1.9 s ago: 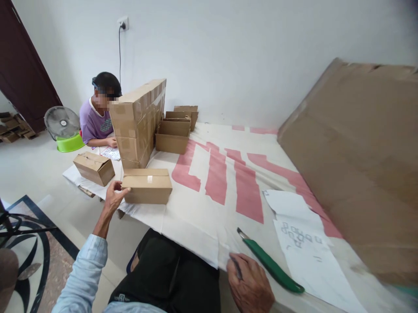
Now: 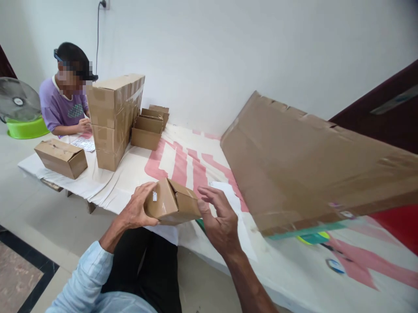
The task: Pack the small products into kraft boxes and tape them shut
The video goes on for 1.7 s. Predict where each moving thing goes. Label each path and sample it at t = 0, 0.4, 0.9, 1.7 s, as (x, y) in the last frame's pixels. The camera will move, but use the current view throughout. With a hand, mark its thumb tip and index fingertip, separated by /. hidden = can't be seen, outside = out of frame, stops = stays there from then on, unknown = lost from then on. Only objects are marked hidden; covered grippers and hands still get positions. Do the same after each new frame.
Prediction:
left hand: (158, 223)/(158, 184) (170, 226)/(162, 185) (175, 228)/(168, 186) (175, 228)/(170, 186)
right hand: (199, 199)/(196, 190) (170, 194)/(165, 195) (172, 193)/(172, 197) (177, 190)/(178, 197)

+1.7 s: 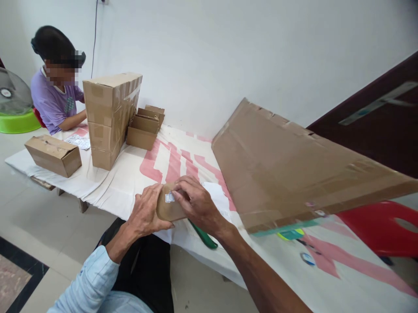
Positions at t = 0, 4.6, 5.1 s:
closed taped kraft box: (172, 203) (149, 193) (165, 199)
left hand: (170, 227)/(166, 186) (134, 201)/(130, 173) (140, 219)/(145, 182)
right hand: (174, 190)/(175, 197) (243, 226)/(239, 221) (248, 230)/(242, 229)

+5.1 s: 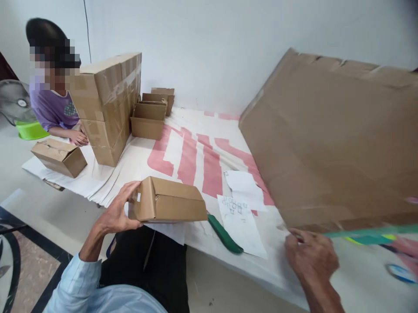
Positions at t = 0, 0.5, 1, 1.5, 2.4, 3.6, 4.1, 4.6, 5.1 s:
closed taped kraft box: (168, 201) (172, 202) (172, 206) (173, 206) (154, 202) (152, 196) (150, 187) stops
green utility knife: (224, 234) hidden hidden hidden (209, 217) (271, 209) (255, 223) (359, 259) (317, 261)
white paper sheet with small labels: (241, 223) (241, 223) (241, 223) (241, 223) (241, 223) (222, 209) (221, 218) (237, 220) (223, 201)
left hand: (139, 223)/(142, 182) (165, 232)/(161, 183) (171, 233)/(166, 185) (173, 233)/(167, 185) (130, 214)/(123, 192) (132, 201)/(126, 186) (230, 235)/(229, 214) (235, 214)/(232, 220) (213, 199)/(216, 199)
right hand: (288, 231)/(279, 229) (192, 203)/(177, 200) (174, 194)/(172, 204) (170, 200)/(171, 211) (211, 218)/(214, 218) (277, 207)/(256, 203) (262, 223)/(243, 216) (380, 271)/(337, 246) (341, 263)/(309, 249)

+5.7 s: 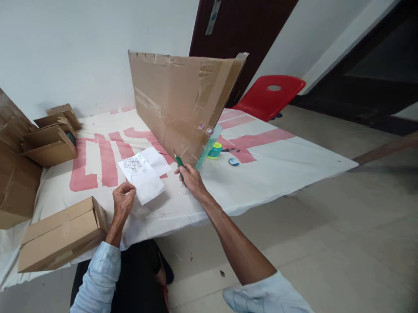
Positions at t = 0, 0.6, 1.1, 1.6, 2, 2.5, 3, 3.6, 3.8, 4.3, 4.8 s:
green utility knife: (180, 167) (159, 168) (156, 168) (151, 183) (178, 200) (168, 200) (166, 205) stops
right hand: (179, 166)/(177, 172) (160, 175)/(162, 170) (155, 172)/(158, 170) (154, 188)/(153, 185) (180, 205)/(178, 202) (170, 206)/(170, 204) (179, 175)/(175, 173) (189, 179)/(185, 181) (188, 179)/(185, 173) (185, 171)/(184, 173) (183, 173)/(183, 173)

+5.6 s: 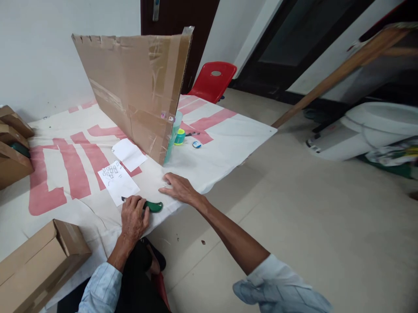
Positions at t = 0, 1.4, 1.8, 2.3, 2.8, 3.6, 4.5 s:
left hand: (146, 207)/(148, 202) (127, 197)/(142, 199) (136, 188)/(147, 198) (141, 207)/(148, 211) (155, 229)/(160, 203) (104, 194)/(117, 206) (114, 193)/(122, 206)
right hand: (162, 187)/(165, 184) (142, 224)/(118, 219) (140, 231)/(127, 214) (135, 237)/(122, 243) (160, 227)/(125, 213) (159, 160)/(164, 156) (168, 140)/(170, 145)

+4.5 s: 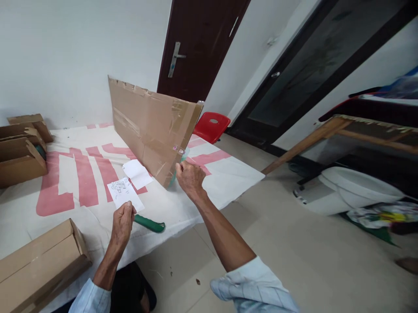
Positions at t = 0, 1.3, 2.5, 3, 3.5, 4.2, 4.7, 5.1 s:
closed taped kraft box: (41, 266) (41, 266) (41, 266) (41, 266) (41, 266) (41, 266) (41, 266) (23, 303)
left hand: (132, 200)/(134, 215) (137, 202)/(137, 217) (152, 201)/(157, 203) (155, 217)/(154, 196) (138, 196)/(132, 182) (79, 286)/(77, 266) unknown
right hand: (179, 165)/(180, 170) (179, 169)/(177, 173) (149, 218)/(144, 227) unknown

